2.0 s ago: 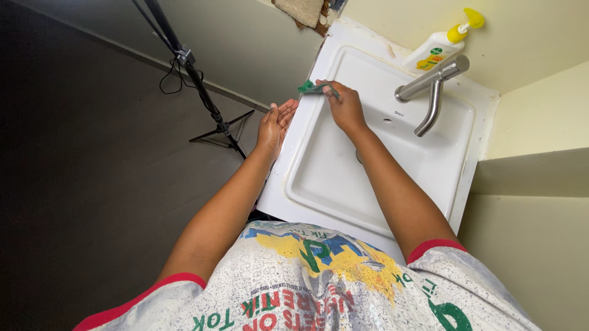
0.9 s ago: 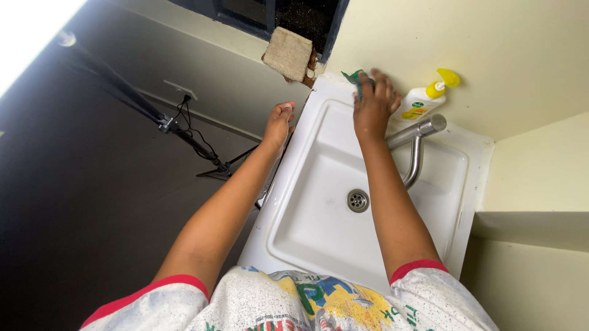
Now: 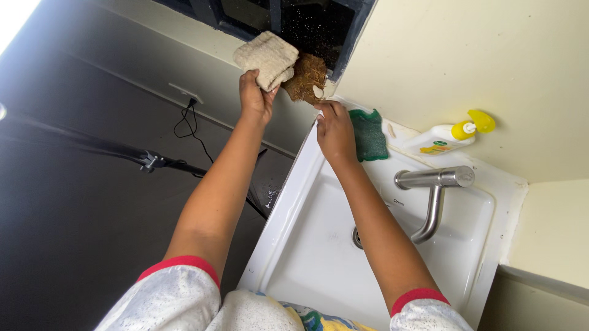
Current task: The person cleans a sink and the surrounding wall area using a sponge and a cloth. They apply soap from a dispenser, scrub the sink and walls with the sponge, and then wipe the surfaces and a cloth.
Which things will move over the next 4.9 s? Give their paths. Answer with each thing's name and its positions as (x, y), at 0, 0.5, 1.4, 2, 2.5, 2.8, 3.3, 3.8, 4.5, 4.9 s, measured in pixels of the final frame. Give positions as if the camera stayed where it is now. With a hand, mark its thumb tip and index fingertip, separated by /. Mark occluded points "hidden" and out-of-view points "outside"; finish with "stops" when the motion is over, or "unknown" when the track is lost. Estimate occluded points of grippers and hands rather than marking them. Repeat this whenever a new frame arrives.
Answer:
folded beige cloth: (267, 60) (248, 78) (277, 79) (283, 80) (305, 107) (305, 107) (305, 107) (305, 107) (305, 107) hidden
frayed brown cloth: (306, 77) (298, 68) (289, 58) (312, 102) (310, 164) (320, 161) (330, 132) (329, 164) (324, 196) (314, 198)
left hand: (256, 68)/(260, 68) (237, 88)/(237, 85) (287, 87)/(275, 74) (266, 106)/(264, 98) (292, 167)/(294, 159) (309, 194)/(312, 177) (268, 189)/(279, 181) (280, 203)/(289, 194) (294, 224)/(293, 209) (288, 239)/(281, 223)
right hand: (319, 118)/(318, 104) (294, 90)/(294, 68) (310, 52)/(310, 36) (343, 102)/(336, 94) (360, 165)/(352, 163) (333, 169)/(334, 155) (304, 161)/(327, 136) (306, 201)/(324, 177) (314, 239)/(321, 218) (312, 240)/(312, 223)

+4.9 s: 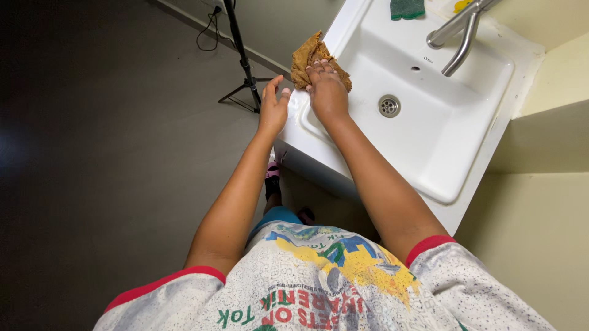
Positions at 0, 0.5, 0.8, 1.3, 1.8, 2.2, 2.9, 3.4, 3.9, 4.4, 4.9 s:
frayed brown cloth: (317, 64) (318, 78) (321, 84) (330, 79) (336, 71) (308, 90) (350, 148) (344, 135) (414, 178) (444, 153) (487, 98)
left hand: (287, 89)/(280, 77) (282, 89)/(275, 78) (280, 91)/(273, 80) (267, 86)/(269, 81) (268, 85)/(272, 80) (283, 86)/(281, 78) (289, 89)/(287, 77) (311, 108)/(307, 85) (311, 109)/(311, 68) (334, 87)/(328, 58) (366, 47)/(362, 6)
right hand: (309, 86)/(309, 69) (290, 98)/(298, 70) (286, 103)/(301, 72) (298, 97)/(321, 66) (304, 87)/(330, 62) (296, 111)/(300, 86) (359, 170)/(349, 152) (336, 143)/(341, 124) (387, 173)/(419, 176) (427, 150)/(465, 143) (466, 96)/(509, 82)

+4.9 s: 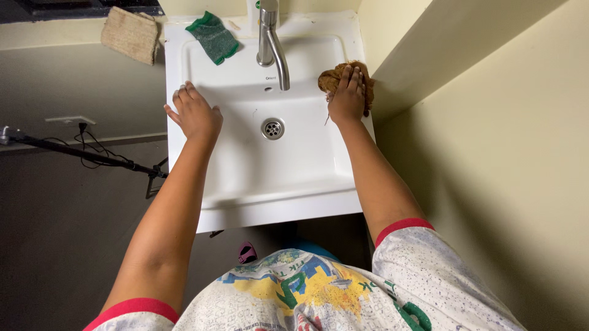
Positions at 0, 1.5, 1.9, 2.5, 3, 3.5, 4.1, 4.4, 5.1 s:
green scouring pad: (213, 38) (213, 38) (213, 38) (213, 38) (213, 38) (208, 26) (137, 18) (71, 9) outside
folded beige cloth: (130, 35) (130, 35) (130, 35) (130, 35) (130, 35) (130, 35) (112, 25) (106, 16) (119, 28)
frayed brown cloth: (346, 85) (358, 21) (334, 50) (321, 44) (299, 78) (272, 136) stops
left hand: (217, 111)/(187, 85) (218, 93)/(195, 77) (217, 94)/(194, 78) (216, 95)/(193, 79) (213, 93)/(193, 77) (210, 92)/(189, 76) (130, 49)/(122, 61) (127, 41)/(131, 39) (140, 41)/(124, 56)
right hand: (329, 93)/(351, 65) (333, 23)/outside (316, 68)/(317, 52) (289, 70)/(307, 43) (279, 96)/(286, 82) (220, 68)/(219, 58) (139, 20)/outside outside (114, 10)/outside

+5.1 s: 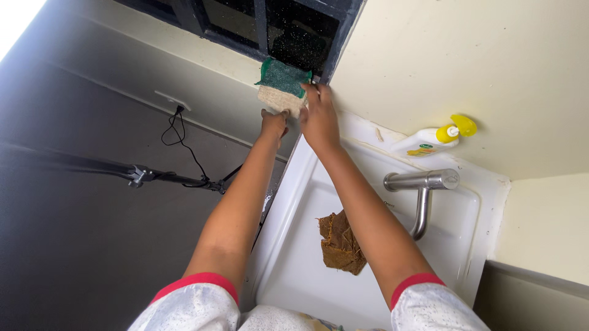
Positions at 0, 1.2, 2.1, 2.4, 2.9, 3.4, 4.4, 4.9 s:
green scouring pad: (284, 77) (288, 90) stops
folded beige cloth: (281, 97) (285, 112) stops
frayed brown cloth: (341, 242) (341, 242) (341, 242) (341, 242) (341, 242) (341, 242) (341, 242) (353, 253)
small pale soap sliver: (379, 134) hidden (333, 137) (330, 131) (301, 140) (309, 116) hidden hidden
left hand: (287, 111)/(262, 109) (330, 180)/(313, 154) (329, 182)/(316, 162) (326, 179)/(313, 159) (306, 161)/(303, 147) (306, 127)/(307, 122) (317, 175)/(315, 154) (356, 257)/(354, 241)
right hand: (305, 110)/(303, 85) (385, 150)/(388, 145) (337, 151)/(335, 146) (331, 148)/(330, 144) (308, 151)/(305, 147) (321, 136)/(325, 121) (336, 186)/(337, 180) (393, 250)/(388, 242)

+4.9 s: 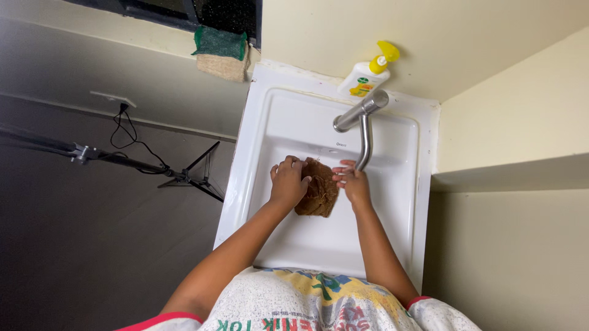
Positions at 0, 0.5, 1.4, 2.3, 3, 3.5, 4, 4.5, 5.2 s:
frayed brown cloth: (317, 188) (321, 191) (351, 173) (334, 179) (346, 183) (344, 175) (336, 178) (328, 187) (328, 187)
left hand: (308, 177)/(304, 164) (328, 176)/(316, 155) (346, 141)/(345, 142) (334, 157)/(335, 159) (346, 163)/(349, 158) (339, 137)/(349, 144) (341, 153)/(343, 153) (368, 109)/(369, 92) (363, 115)/(377, 87)
right hand: (343, 167)/(339, 162) (374, 143)/(387, 125) (344, 119)/(364, 78) (325, 121)/(366, 80) (328, 119)/(366, 81) (329, 121)/(364, 85) (330, 119)/(364, 85) (367, 122)/(376, 105) (349, 158)/(345, 160)

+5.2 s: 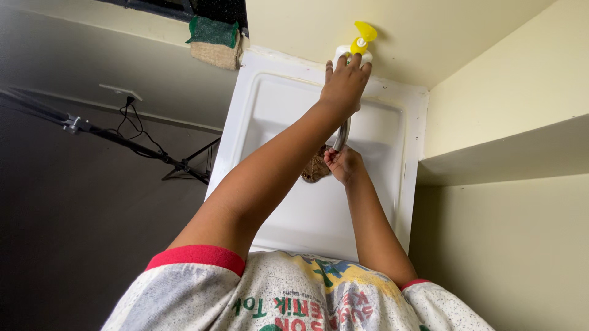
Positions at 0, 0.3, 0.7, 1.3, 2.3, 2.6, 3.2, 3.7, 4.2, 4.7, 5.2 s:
right hand: (339, 146)/(334, 147) (333, 141)/(332, 142) (330, 138)/(333, 141) (334, 142)/(332, 145) (328, 132)/(332, 137) (332, 136)/(333, 136) (332, 137)/(334, 135) (336, 141)/(328, 137) (335, 141)/(333, 137) (336, 143)/(331, 137) (332, 148)/(325, 147)

